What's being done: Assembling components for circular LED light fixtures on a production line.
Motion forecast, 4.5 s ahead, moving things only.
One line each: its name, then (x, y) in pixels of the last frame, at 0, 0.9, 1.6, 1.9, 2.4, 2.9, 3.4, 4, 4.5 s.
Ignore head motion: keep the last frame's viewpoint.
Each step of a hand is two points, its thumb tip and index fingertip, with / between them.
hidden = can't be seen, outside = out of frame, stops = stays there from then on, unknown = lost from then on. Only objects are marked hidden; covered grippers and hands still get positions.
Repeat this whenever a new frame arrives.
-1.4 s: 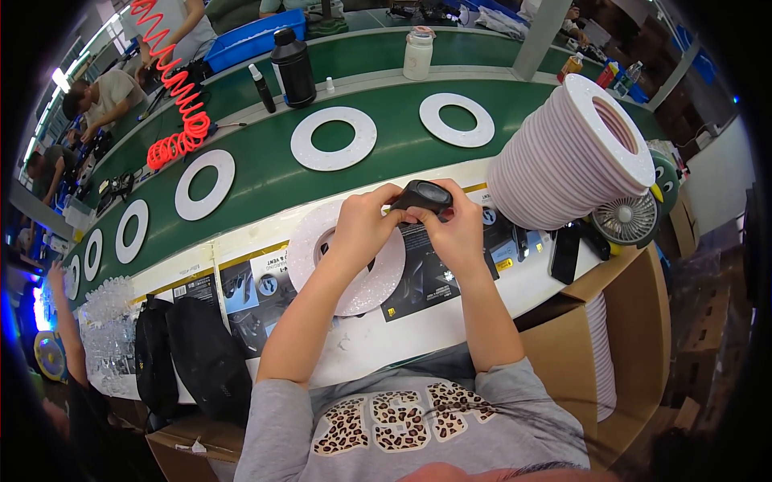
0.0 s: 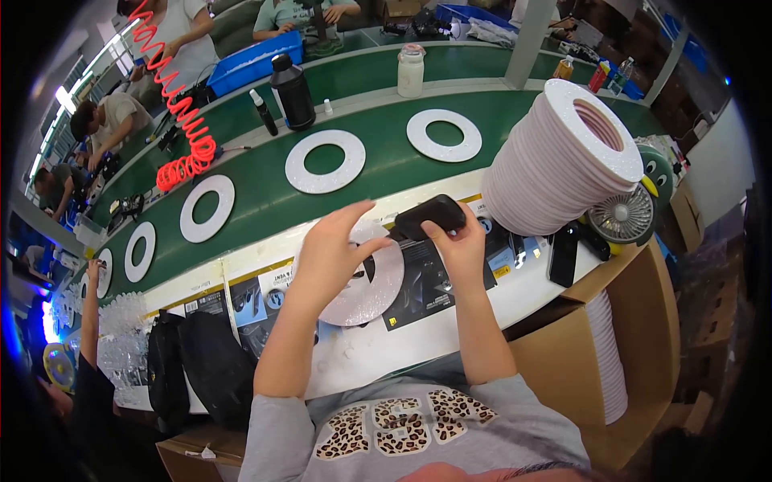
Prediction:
black glue bottle: (429, 218) (509, 238) (479, 230) (431, 209) (354, 217) (322, 225) (315, 233) (308, 230) (296, 238)
white flat ring: (594, 128) (460, 121) (515, 120) stops
left hand: (384, 244)/(371, 214) (445, 159)/(464, 132) (367, 168)/(365, 137) (266, 236)/(264, 224) (269, 253)/(270, 244) (270, 252)/(272, 244) unknown
right hand: (425, 224)/(436, 205) (529, 237)/(516, 225) (491, 223)/(481, 214) (422, 216)/(438, 191) (367, 196)/(358, 191) (332, 173)/(323, 207) (317, 186)/(315, 219) (313, 180)/(308, 215) (297, 190)/(297, 224)

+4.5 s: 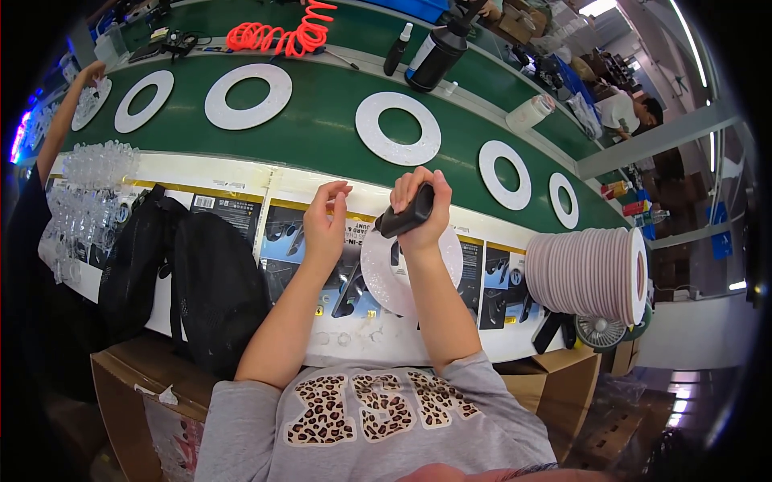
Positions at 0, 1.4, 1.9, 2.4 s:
black glue bottle: (407, 213) (399, 246) (426, 253) (421, 255)
right hand: (441, 172)/(415, 200) (430, 204)/(405, 235) (464, 213)/(436, 241) (458, 218)/(429, 245)

